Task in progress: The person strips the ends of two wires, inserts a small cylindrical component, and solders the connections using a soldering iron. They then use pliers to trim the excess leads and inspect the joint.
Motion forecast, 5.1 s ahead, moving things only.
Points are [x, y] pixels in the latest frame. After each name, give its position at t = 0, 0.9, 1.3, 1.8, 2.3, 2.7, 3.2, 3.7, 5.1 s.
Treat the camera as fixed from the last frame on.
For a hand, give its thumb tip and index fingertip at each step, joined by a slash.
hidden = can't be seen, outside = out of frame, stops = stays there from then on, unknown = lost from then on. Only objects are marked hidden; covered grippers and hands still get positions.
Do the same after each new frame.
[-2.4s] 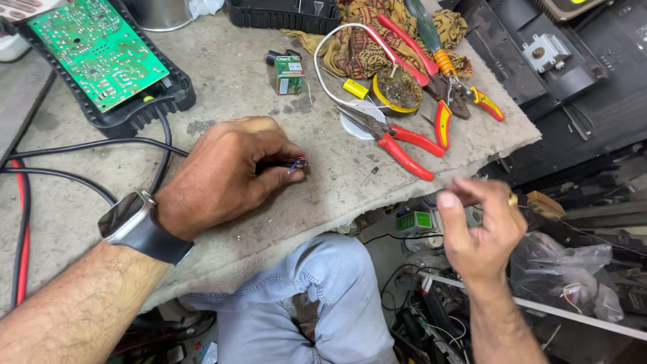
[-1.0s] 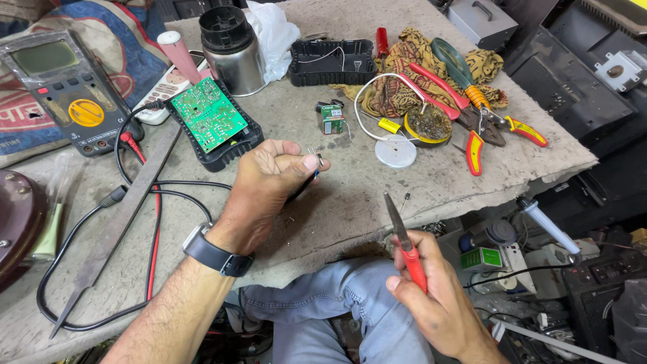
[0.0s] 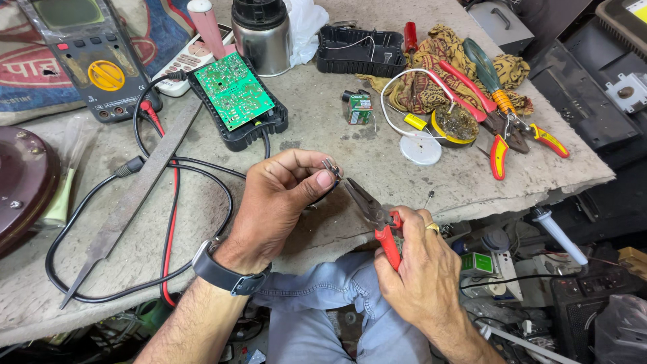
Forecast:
red-handled needle-nose pliers: [381, 222] [378, 220] [376, 219] [372, 221] [374, 224] [372, 232] [383, 219] [377, 227] [412, 211]
black cable with small metal connector: [331, 173] [332, 174] [331, 174] [327, 173] [329, 172] [332, 174] [330, 172] [332, 175] [342, 189]
left hand: [330, 178]/[331, 167] [330, 178]/[332, 169] [328, 178]/[330, 167] [326, 176]/[328, 167] [329, 177]/[332, 169] [330, 175]/[333, 168] [328, 177]/[337, 163] [331, 180]/[342, 171] [338, 178]/[358, 185]
right hand: [383, 250]/[399, 209] [376, 241]/[392, 210] [375, 241]/[391, 209] [374, 243]/[388, 214] [373, 267]/[378, 255] [374, 285]/[377, 271] [384, 245]/[396, 223] [378, 260]/[389, 251] [428, 246]/[435, 186]

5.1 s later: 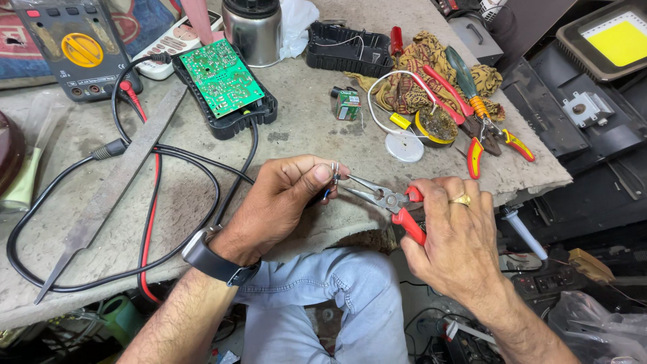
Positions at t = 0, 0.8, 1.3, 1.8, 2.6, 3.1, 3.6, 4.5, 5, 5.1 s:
red-handled needle-nose pliers: [397, 205] [394, 205] [394, 205] [394, 206] [398, 202] [418, 192] [429, 192] stops
black cable with small metal connector: [332, 182] [334, 186] [334, 187] [334, 189] [333, 185] [341, 193] [350, 196] [355, 199] [354, 193] [355, 192]
left hand: [329, 170]/[346, 178] [332, 177]/[347, 182] [334, 177]/[347, 183] [338, 183]/[347, 183] [334, 178]/[344, 182] [340, 190]/[347, 169] [343, 206]/[347, 168] [336, 204]/[343, 186] [348, 208]/[352, 187] [347, 203]/[351, 190]
right hand: [410, 240]/[419, 182] [409, 232]/[416, 187] [410, 232]/[413, 189] [408, 229]/[412, 192] [417, 233]/[423, 189] [420, 210]/[441, 167] [357, 209]/[359, 193] [368, 200]/[370, 207] [366, 192]/[366, 202] [368, 193]/[367, 201]

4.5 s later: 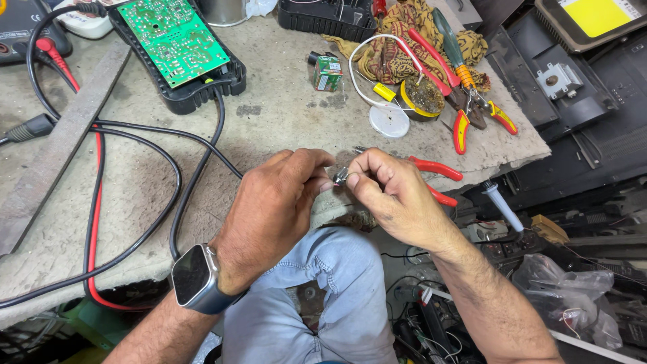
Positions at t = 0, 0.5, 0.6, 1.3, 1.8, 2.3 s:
left hand: [319, 184]/[325, 163] [332, 188]/[335, 164] [331, 182]/[334, 168] [328, 170]/[327, 153] [331, 162]/[327, 164] [327, 170]/[315, 167]
right hand: [352, 178]/[354, 185] [350, 169]/[350, 180] [352, 170]/[351, 179] [341, 171]/[333, 155] [350, 170]/[344, 161] [348, 167]/[345, 161]

